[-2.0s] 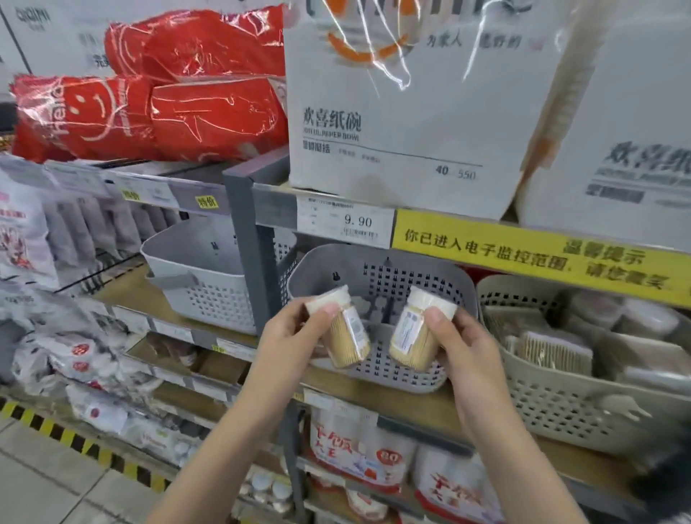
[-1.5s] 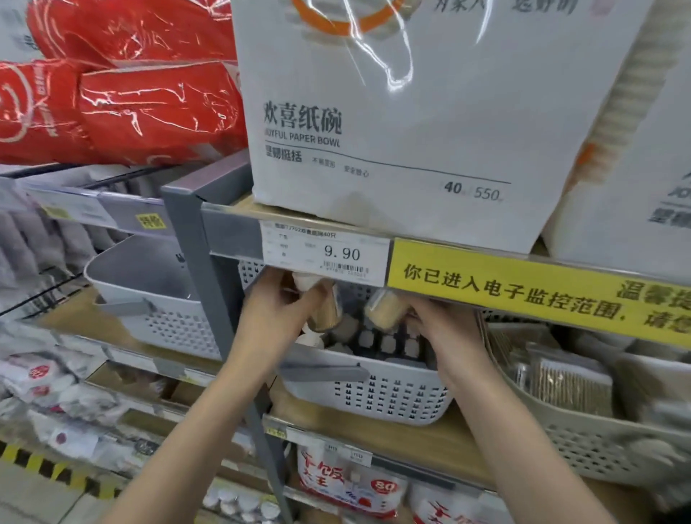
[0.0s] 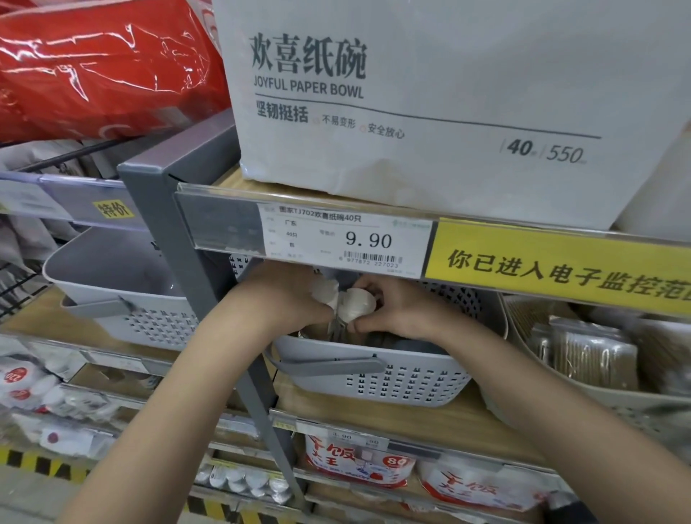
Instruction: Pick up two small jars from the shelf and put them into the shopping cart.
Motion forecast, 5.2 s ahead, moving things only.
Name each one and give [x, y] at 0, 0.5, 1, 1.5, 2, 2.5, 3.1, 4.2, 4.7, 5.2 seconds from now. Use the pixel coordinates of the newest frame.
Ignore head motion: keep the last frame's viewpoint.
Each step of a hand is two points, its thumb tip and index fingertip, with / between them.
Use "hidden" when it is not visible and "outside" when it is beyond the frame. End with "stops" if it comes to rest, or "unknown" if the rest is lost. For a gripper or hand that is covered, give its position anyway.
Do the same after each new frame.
white-lidded toothpick jar: [325, 300] [323, 275] [323, 281] [319, 288] [323, 279] [327, 281] [327, 284] hidden hidden hidden
white-lidded toothpick jar: [354, 312] [358, 285] [351, 284] [349, 282] [350, 287] [356, 280] [354, 284] hidden hidden hidden
left hand: [329, 301]/[321, 282] [314, 276]/[314, 262] [320, 283]/[321, 266] [311, 281]/[316, 267] [316, 281]/[321, 262] [324, 287]/[320, 262] [317, 271]/[322, 251] outside outside outside
right hand: [345, 330]/[347, 302] [354, 284]/[361, 276] [348, 281]/[351, 264] [347, 289]/[344, 267] [352, 280]/[350, 263] [354, 278]/[356, 265] [350, 279]/[352, 248] outside outside outside

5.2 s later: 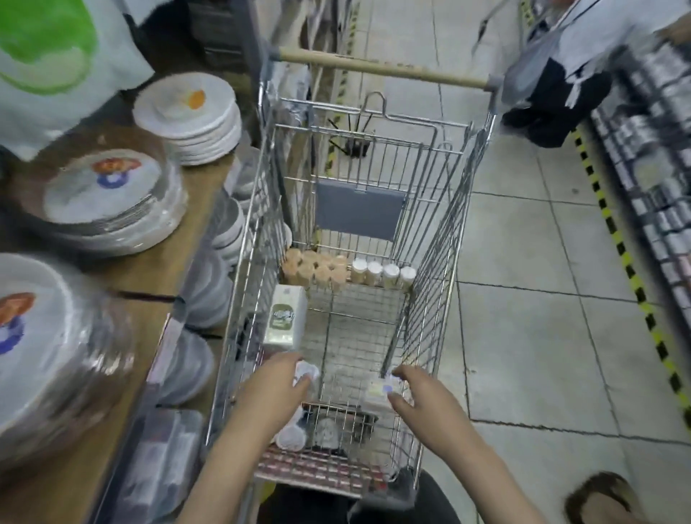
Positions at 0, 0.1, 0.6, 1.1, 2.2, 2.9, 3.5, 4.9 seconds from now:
white-lidded toothpick jar: [358, 271] [358, 271] [358, 271] [361, 268] [322, 274] outside hidden hidden
white-lidded toothpick jar: [374, 273] [374, 273] [374, 273] [372, 271] [379, 279] [312, 464] hidden hidden
left hand: [309, 368]/[306, 351] [322, 346]/[318, 332] [346, 292]/[345, 283] [360, 266]/[358, 255] [337, 274]/[322, 255] outside unknown
right hand: [386, 387]/[389, 364] [382, 362]/[385, 344] [373, 302]/[376, 294] [373, 279]/[377, 262] [364, 281]/[375, 266] [319, 516]/[288, 475] unknown

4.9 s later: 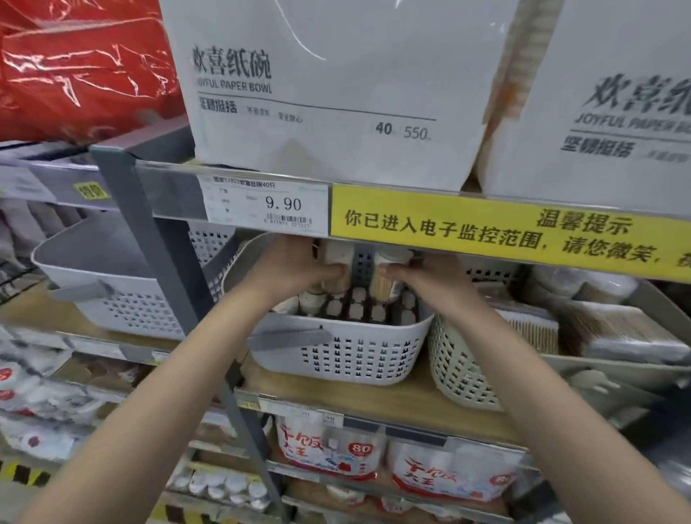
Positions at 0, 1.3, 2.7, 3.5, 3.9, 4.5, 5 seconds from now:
white-lidded toothpick jar: [389, 273] [365, 268] hidden hidden hidden hidden hidden
left hand: [348, 263]/[332, 234] [342, 263]/[340, 239] outside outside outside outside outside
right hand: [377, 263]/[387, 254] [358, 270]/[369, 253] outside outside outside outside outside

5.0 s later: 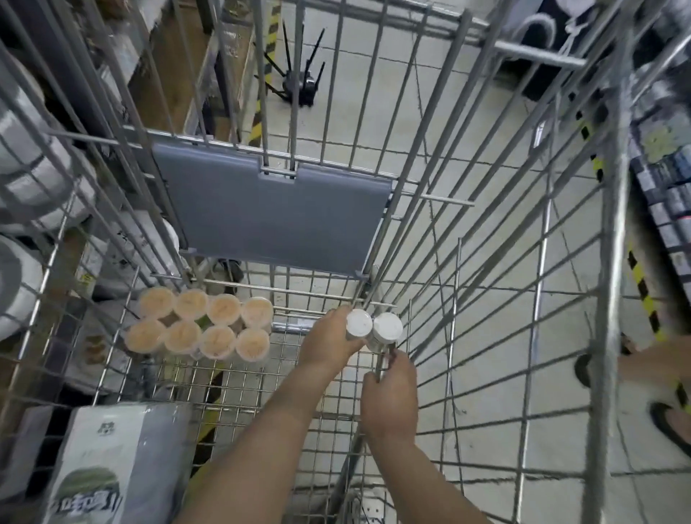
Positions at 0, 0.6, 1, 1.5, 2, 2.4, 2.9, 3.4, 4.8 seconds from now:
white-lidded toothpick jar: [357, 325] [308, 352] [264, 414] hidden hidden hidden hidden hidden hidden
white-lidded toothpick jar: [385, 331] [372, 335] [364, 392] hidden hidden hidden hidden hidden hidden
left hand: [367, 337]/[355, 311] [325, 368]/[314, 341] [282, 445]/[262, 395] unknown
right hand: [377, 371]/[389, 346] [363, 339]/[386, 324] [340, 388]/[370, 384] unknown

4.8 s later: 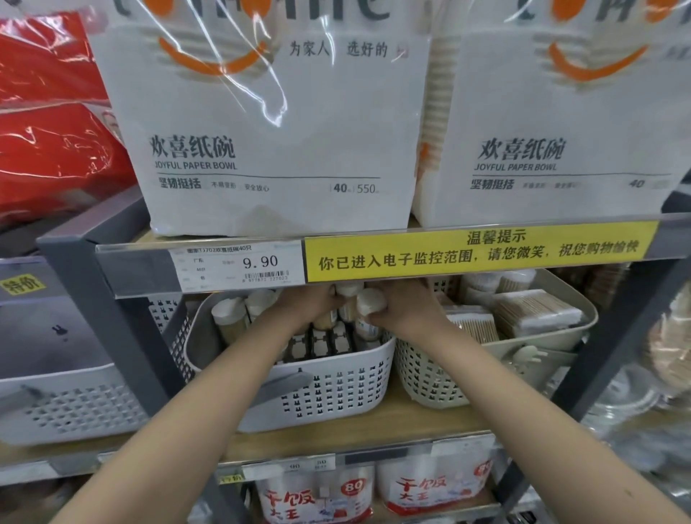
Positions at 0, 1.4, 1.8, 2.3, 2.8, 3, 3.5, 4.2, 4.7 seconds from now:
white-lidded toothpick jar: [324, 311] [351, 296] stops
left hand: [352, 300]/[344, 276] outside outside outside outside outside outside outside outside
right hand: [364, 312]/[366, 286] outside outside outside outside outside outside outside outside

